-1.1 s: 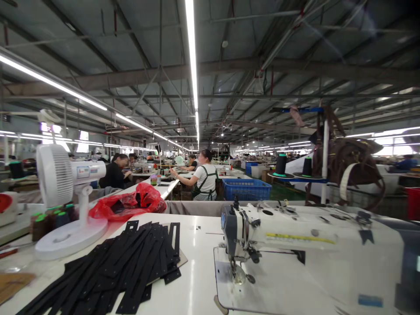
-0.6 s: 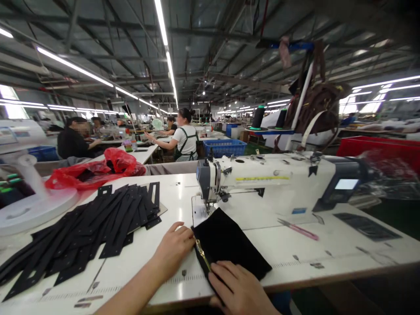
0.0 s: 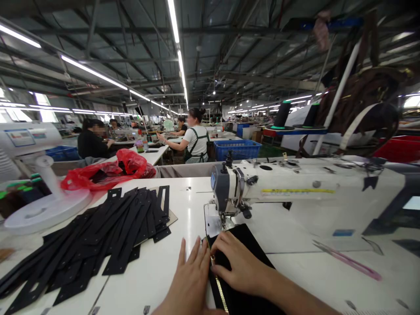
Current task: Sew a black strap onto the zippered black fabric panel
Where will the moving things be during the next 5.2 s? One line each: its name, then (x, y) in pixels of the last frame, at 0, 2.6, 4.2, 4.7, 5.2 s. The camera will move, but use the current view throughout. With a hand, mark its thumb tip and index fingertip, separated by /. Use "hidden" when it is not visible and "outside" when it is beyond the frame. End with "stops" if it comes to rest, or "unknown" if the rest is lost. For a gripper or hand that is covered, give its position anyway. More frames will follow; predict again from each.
black fabric panel with gold zipper: (241, 271) (276, 273) (260, 249) (262, 250) (261, 244)
black slotted strap: (163, 203) (163, 203) (163, 200) (186, 215) (173, 200)
left hand: outside/(214, 248) (260, 309)/(237, 232) (176, 210)/(174, 206) (183, 230)/(185, 228) (181, 200)/(176, 198)
right hand: (216, 267)/(212, 258) (272, 227)/(270, 223) (240, 266)/(235, 241) (242, 261)/(236, 237) (239, 260)/(236, 237)

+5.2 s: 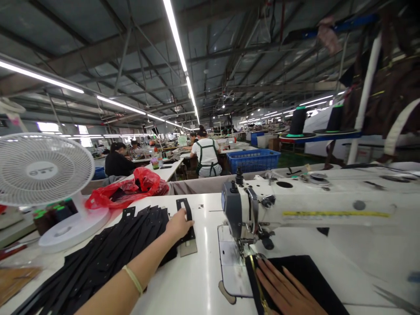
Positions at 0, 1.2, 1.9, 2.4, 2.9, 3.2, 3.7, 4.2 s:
black fabric panel with gold zipper: (294, 287) outside outside outside outside outside (297, 293) (291, 275)
black slotted strap: (186, 219) hidden (276, 308) (278, 287) (286, 294) (280, 297) (263, 275) (257, 260)
right hand: (266, 306)/(257, 273) (271, 296)/(257, 266) outside/(254, 274) (269, 307)/(254, 270) (274, 303)/(260, 268) (276, 310)/(253, 273) (271, 294)/(248, 261) (272, 286)/(245, 253)

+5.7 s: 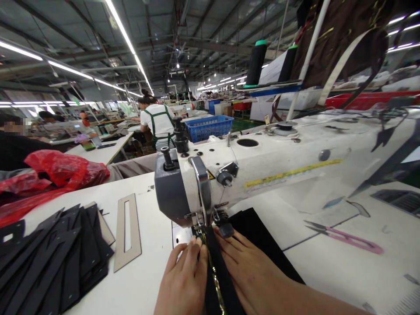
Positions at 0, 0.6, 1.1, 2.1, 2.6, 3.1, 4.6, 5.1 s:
black fabric panel with gold zipper: (251, 261) (250, 267) (252, 269) (265, 281) (264, 273) (252, 251) (241, 249) (243, 253)
black slotted strap: (218, 280) (217, 284) (219, 291) (221, 296) (218, 286) (213, 262) (215, 264) (217, 267)
left hand: (202, 264)/(208, 247) (205, 259)/(209, 247) (194, 259)/(207, 248) (203, 285)/(215, 278) (204, 284)/(213, 272) (204, 256)/(208, 248) (199, 267)/(203, 261) (201, 262)/(208, 258)
right hand: (226, 276)/(200, 247) (224, 273)/(201, 247) (230, 290)/(207, 266) outside unknown

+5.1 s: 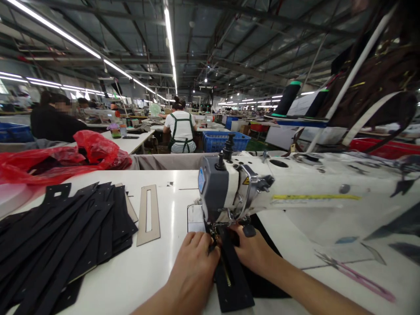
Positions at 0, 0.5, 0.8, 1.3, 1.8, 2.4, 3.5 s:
black fabric panel with gold zipper: (256, 258) (258, 257) (263, 256) (265, 254) (260, 242) (256, 233) (254, 224)
black slotted strap: (229, 264) (230, 263) (227, 264) (228, 258) (226, 242) (221, 233) (222, 230)
left hand: (216, 256)/(222, 254) (211, 256)/(223, 252) (213, 270)/(226, 258) (227, 283)/(231, 279) (222, 256)/(224, 256) (213, 248)/(220, 245) (214, 236)/(216, 238)

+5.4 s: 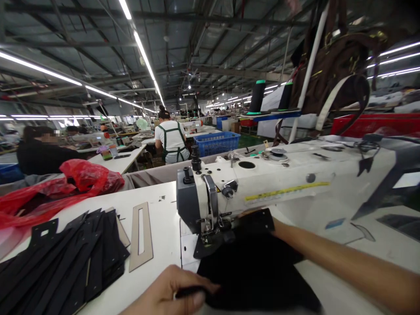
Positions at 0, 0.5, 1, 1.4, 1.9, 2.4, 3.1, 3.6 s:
black fabric panel with gold zipper: (256, 271) (251, 280) (256, 287) (255, 292) (248, 271) (251, 277) (247, 267) (251, 265)
black slotted strap: (236, 232) (242, 245) (243, 242) (248, 239) (241, 240) (243, 236) (238, 232) (240, 230)
left hand: (201, 295)/(212, 306) outside/(293, 299) (211, 271)/(211, 259) (203, 249)/(208, 250) (203, 258)/(210, 258) (203, 257)/(209, 254) (200, 253)/(206, 253) (199, 251)/(205, 254)

